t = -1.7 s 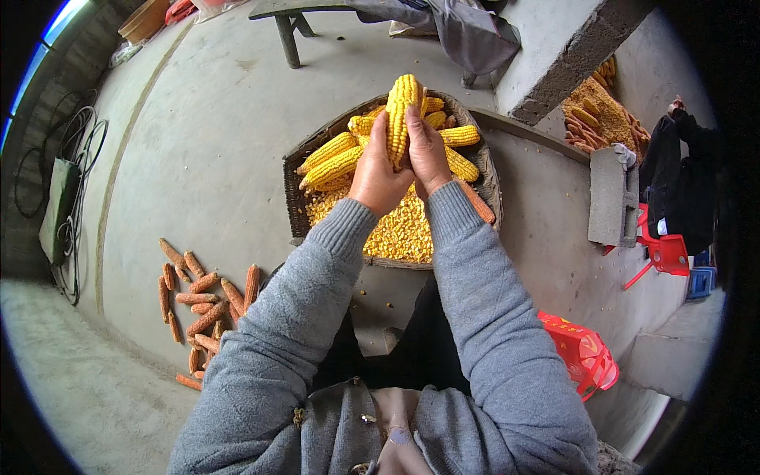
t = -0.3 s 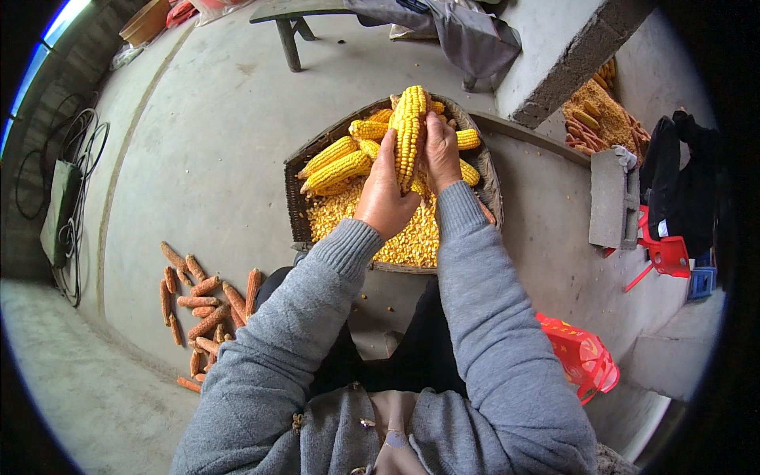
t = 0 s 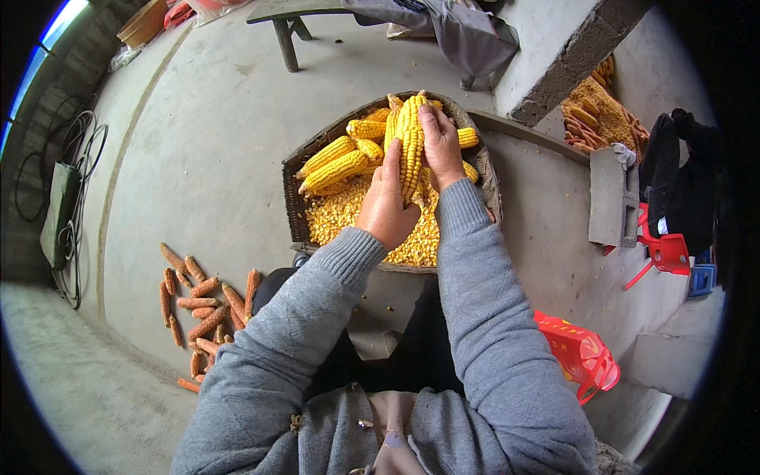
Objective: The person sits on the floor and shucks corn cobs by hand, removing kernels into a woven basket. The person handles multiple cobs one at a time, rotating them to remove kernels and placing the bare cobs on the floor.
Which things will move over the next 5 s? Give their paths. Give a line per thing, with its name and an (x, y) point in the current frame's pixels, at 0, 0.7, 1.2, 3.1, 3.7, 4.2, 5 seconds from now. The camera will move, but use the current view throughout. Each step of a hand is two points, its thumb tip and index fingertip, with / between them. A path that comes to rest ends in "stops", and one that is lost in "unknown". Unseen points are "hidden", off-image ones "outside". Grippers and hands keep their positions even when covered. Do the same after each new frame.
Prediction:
partly shelled yellow corn cob: (410, 142) (390, 137) (401, 142) (394, 139) (389, 135) (386, 133) (388, 128)
left hand: (408, 206)/(391, 143) (409, 184)/(378, 139) (408, 195)/(376, 140) (403, 191)/(367, 137) (399, 181)/(366, 131) (395, 182)/(368, 131) (394, 178)/(374, 127)
right hand: (424, 107)/(413, 108) (409, 109)/(402, 104) (419, 106)/(408, 106) (409, 109)/(400, 103) (395, 117)/(398, 101) (390, 122)/(393, 101) (381, 131)/(393, 102)

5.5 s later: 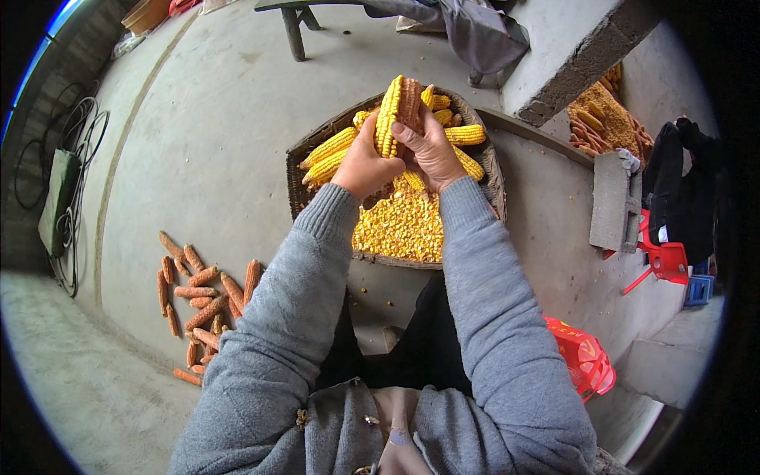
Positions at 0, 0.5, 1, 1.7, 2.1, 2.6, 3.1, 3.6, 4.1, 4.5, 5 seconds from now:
partly shelled yellow corn cob: (397, 115) (395, 109) (395, 112) (397, 105) (392, 114) (399, 144) (395, 131) (393, 135) stops
left hand: (403, 166)/(389, 113) (410, 166)/(388, 108) (408, 176)/(378, 101) (401, 171)/(378, 92) (380, 162)/(368, 92) (373, 172)/(390, 106) (395, 133)/(393, 128) (397, 151)/(396, 148) (389, 152)/(397, 144) (385, 150)/(398, 121) (385, 159)/(400, 124)
right hand: (395, 123)/(405, 91) (391, 137)/(400, 99) (392, 144)/(401, 100) (388, 147)/(398, 100) (413, 143)/(448, 92) (417, 156)/(408, 97) (415, 166)/(414, 129) (412, 179)/(405, 141) (414, 183)/(409, 143) (413, 185)/(407, 144) (418, 180)/(413, 139)

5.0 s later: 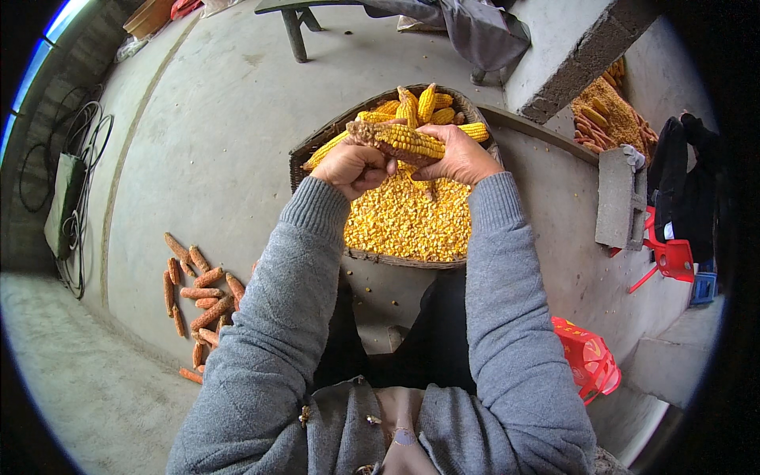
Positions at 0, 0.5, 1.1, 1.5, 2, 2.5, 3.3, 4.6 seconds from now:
partly shelled yellow corn cob: (397, 139) (393, 138) (387, 134) (383, 129) (381, 121) (385, 114) (423, 128) (450, 140)
left hand: (385, 158)/(401, 123) (392, 153)/(402, 125) (399, 143)/(398, 152) (405, 139)/(399, 148) (405, 133)/(395, 141) (407, 138)/(399, 132) (409, 124)/(418, 127) (426, 133)/(425, 135)
right hand: (419, 178)/(415, 138) (414, 176)/(411, 135) (407, 173)/(407, 133) (406, 169)/(411, 126) (408, 161)/(410, 121) (407, 162)/(411, 114) (451, 88)/(439, 93) (478, 96)/(471, 106)

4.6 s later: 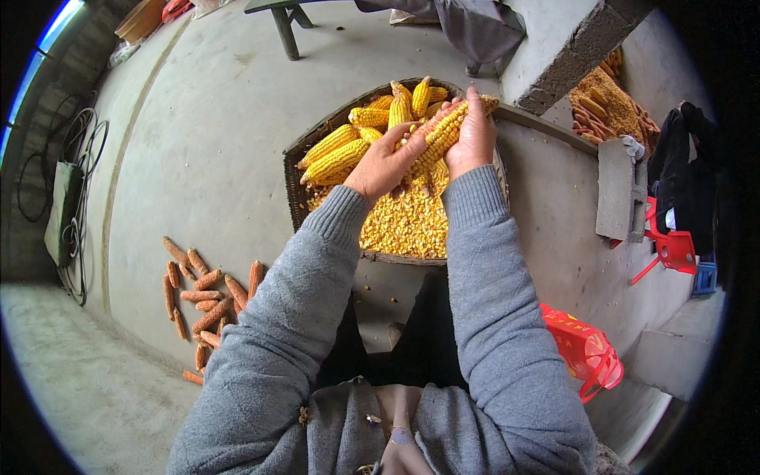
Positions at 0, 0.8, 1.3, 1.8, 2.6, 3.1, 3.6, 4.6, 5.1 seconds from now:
partly shelled yellow corn cob: (442, 134) (441, 134) (442, 131) (440, 132) (435, 129) (440, 129) (440, 130) (424, 124) (398, 95)
left hand: (416, 129)/(416, 131) (405, 129)/(411, 129) (402, 124)/(414, 126) (403, 122)/(418, 123) (417, 128)/(418, 117) (414, 139)/(414, 107) (416, 148)/(412, 117) (384, 112)/(396, 126) (344, 103)/(373, 119)
right hand: (470, 88)/(464, 98) (474, 92)/(464, 101) (474, 96)/(462, 104) (480, 104)/(463, 107) (476, 104)/(457, 111) (485, 109)/(464, 109) (482, 107)/(463, 113) (457, 90)/(453, 101) (357, 128)/(359, 132)

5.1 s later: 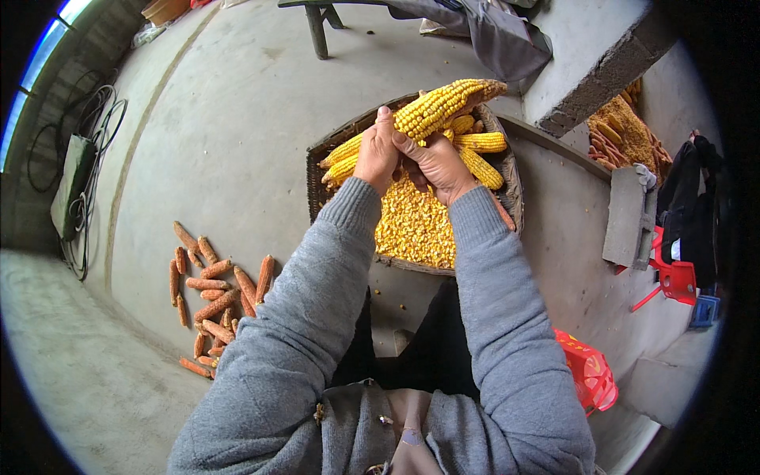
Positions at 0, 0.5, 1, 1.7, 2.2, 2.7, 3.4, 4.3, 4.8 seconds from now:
left hand: (384, 108)/(409, 127) (385, 112)/(413, 130) (390, 119)/(410, 139) (382, 112)/(404, 133) (380, 111)/(401, 135) (379, 111)/(401, 138) (380, 115)/(394, 140) (377, 113)/(392, 130) (379, 112)/(383, 141)
right hand: (398, 134)/(396, 138) (404, 137)/(402, 131) (407, 137)/(409, 133) (419, 136)/(419, 122) (418, 138)/(420, 122) (431, 135)/(429, 116) (434, 128)/(435, 117) (438, 124)/(436, 115) (443, 121)/(442, 114)

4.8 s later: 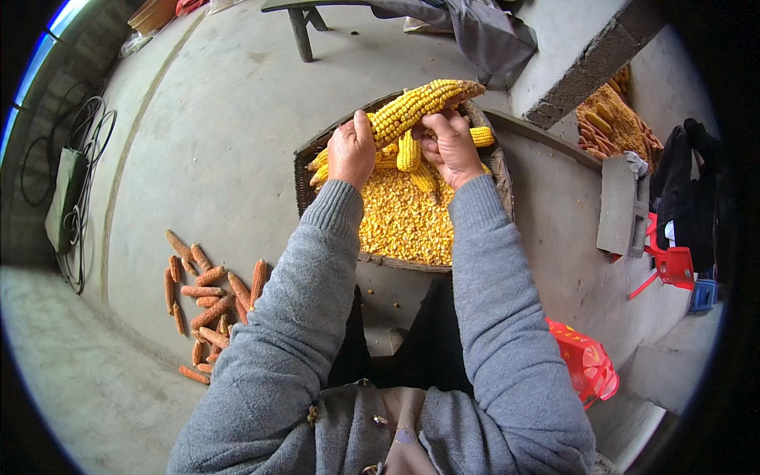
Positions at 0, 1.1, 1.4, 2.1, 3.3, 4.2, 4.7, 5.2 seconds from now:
left hand: (360, 112)/(365, 140) (354, 111)/(361, 136) (351, 111)/(358, 139) (353, 106)/(356, 117) (355, 108)/(356, 124) stops
right hand: (423, 117)/(423, 110) (446, 108)/(442, 109) (448, 107)/(446, 109) (454, 117)/(456, 120) (449, 111)/(447, 115) (444, 113)/(443, 115) (438, 115)/(437, 116) (437, 113)/(434, 115)

